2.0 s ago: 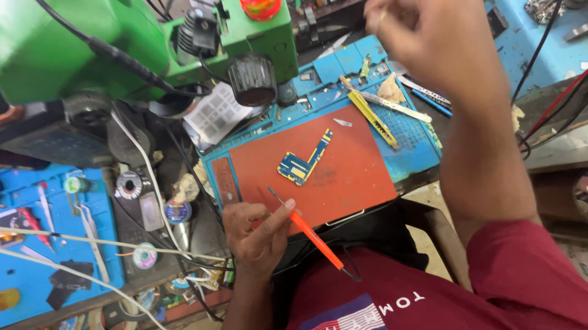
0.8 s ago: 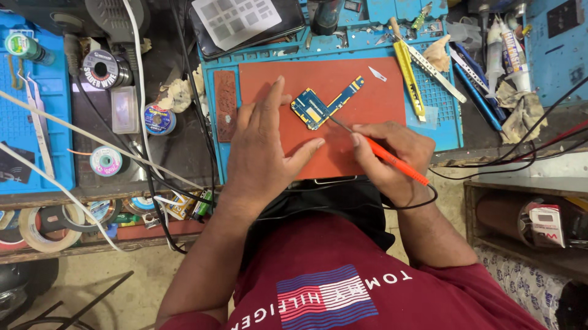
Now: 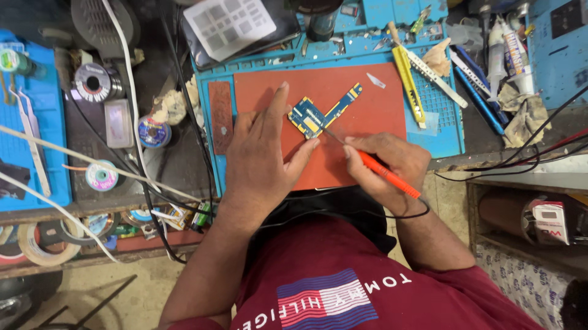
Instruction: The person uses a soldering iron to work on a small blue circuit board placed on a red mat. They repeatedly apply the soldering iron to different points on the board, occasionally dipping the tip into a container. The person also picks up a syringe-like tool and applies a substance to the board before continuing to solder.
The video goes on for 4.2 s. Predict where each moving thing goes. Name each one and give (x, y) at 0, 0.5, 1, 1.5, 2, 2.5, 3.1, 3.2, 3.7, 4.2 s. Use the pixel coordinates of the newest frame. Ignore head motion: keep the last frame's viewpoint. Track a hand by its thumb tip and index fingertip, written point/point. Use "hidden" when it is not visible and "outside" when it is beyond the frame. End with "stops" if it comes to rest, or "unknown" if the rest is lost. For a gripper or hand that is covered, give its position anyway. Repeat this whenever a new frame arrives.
orange-handled soldering iron: (374, 165) (382, 162) (377, 159) (372, 163) (375, 160) (372, 161) (370, 159) (368, 159) (368, 157) (375, 151)
right hand: (349, 146)/(353, 140) (354, 145)/(359, 137) (354, 148)/(359, 132) (348, 150)/(353, 137) (351, 149)/(355, 137) (348, 150)/(352, 137) (346, 147)/(349, 132) (346, 147)/(349, 132) (345, 146)/(349, 131) (348, 138)/(352, 125)

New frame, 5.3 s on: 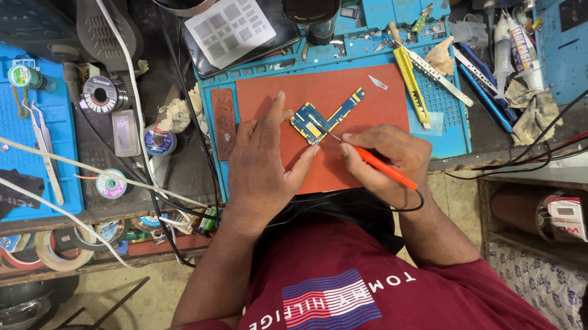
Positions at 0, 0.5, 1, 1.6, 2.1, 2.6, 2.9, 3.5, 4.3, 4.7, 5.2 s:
orange-handled soldering iron: (371, 159) (368, 156) (363, 160) (366, 157) (363, 156) (362, 151) (356, 156) (357, 155) stops
right hand: (347, 145)/(350, 134) (344, 147)/(347, 136) (342, 149)/(345, 135) (341, 147)/(345, 132) stops

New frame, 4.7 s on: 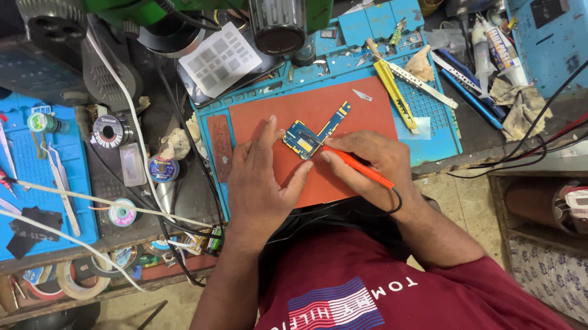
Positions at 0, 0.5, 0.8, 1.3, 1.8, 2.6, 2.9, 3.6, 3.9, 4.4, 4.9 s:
orange-handled soldering iron: (349, 160) (351, 161) (353, 163) (355, 162) (348, 167) (349, 166) (362, 165) (499, 76) (503, 71) (509, 57) (524, 126)
flux syringe with printed label: (503, 50) (503, 50) (503, 50) (503, 50) (503, 50) (503, 50) (503, 50) (503, 50) (503, 50) (504, 44) (499, 76)
left hand: (309, 168)/(271, 116) (309, 167)/(271, 116) (309, 167)/(272, 117) (310, 167)/(271, 116) (306, 165)/(268, 116) (307, 164)/(270, 114) (306, 166)/(267, 117) (303, 166)/(265, 118) (304, 166)/(265, 117) (305, 166)/(265, 116) (304, 165)/(274, 132)
right hand: (328, 157)/(330, 141) (331, 159)/(333, 143) (332, 157)/(332, 141) (333, 157)/(333, 141) (326, 161)/(327, 144) (326, 159)/(327, 143) (338, 158)/(339, 142) (475, 77)/(489, 60) (490, 69)/(492, 54) (501, 70)/(502, 47) (488, 104)/(509, 105)

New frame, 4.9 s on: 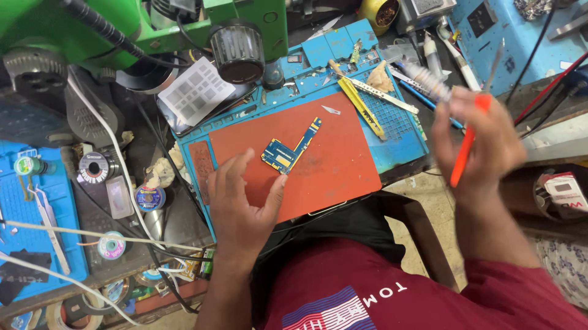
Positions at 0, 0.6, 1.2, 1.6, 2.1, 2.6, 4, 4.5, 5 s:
orange-handled soldering iron: (474, 124) (350, 220) (353, 213) (362, 186) (360, 175) stops
flux syringe with printed label: (432, 84) (298, 203) (299, 204) (292, 191) (283, 185) stops
left hand: (284, 181)/(251, 153) (292, 207)/(282, 209) (299, 207)/(297, 188) (312, 211)/(310, 178) (352, 225)/(313, 174) (350, 223)/(314, 175) (352, 225)/(316, 177) (356, 229)/(314, 179) (356, 223)/(318, 174)
right hand: (442, 108)/(458, 107) (315, 246)/(333, 221) (344, 253)/(337, 220) (353, 225)/(352, 188) (351, 207)/(352, 174) (350, 206)/(351, 174) (349, 212)/(353, 174) (352, 215)/(353, 174) (354, 209)/(357, 173)

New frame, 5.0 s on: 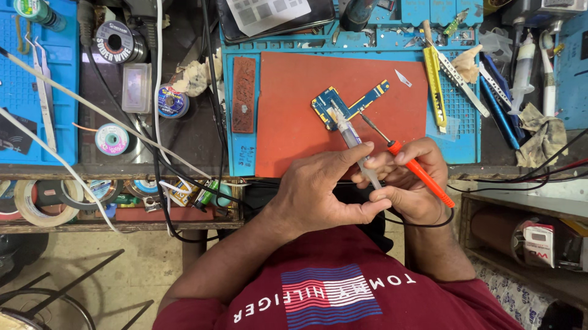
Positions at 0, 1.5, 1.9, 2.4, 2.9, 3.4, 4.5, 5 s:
orange-handled soldering iron: (409, 162) (414, 174) (418, 180) (424, 187) (427, 187) (432, 187) (449, 158) (398, 164)
blue L-shaped circuit board: (339, 106) (339, 106) (339, 106) (339, 106) (339, 106) (339, 106) (355, 111) (326, 137)
flux syringe with printed label: (353, 142) (358, 151) (361, 153) (367, 160) (368, 160) (372, 161) (514, 66) (514, 66)
left hand: (385, 208)/(368, 145) (385, 217)/(374, 158) (387, 224)/(377, 163) (393, 233)/(383, 168) (393, 232)/(385, 168) (401, 236)/(391, 167) (338, 138)/(314, 77) (307, 152)/(305, 72)
right hand: (383, 193)/(402, 158) (379, 202)/(405, 170) (381, 206)/(408, 174) (389, 215)/(415, 183) (388, 212)/(416, 180) (395, 214)/(422, 180) (453, 154)/(446, 134) (377, 161)/(381, 146)

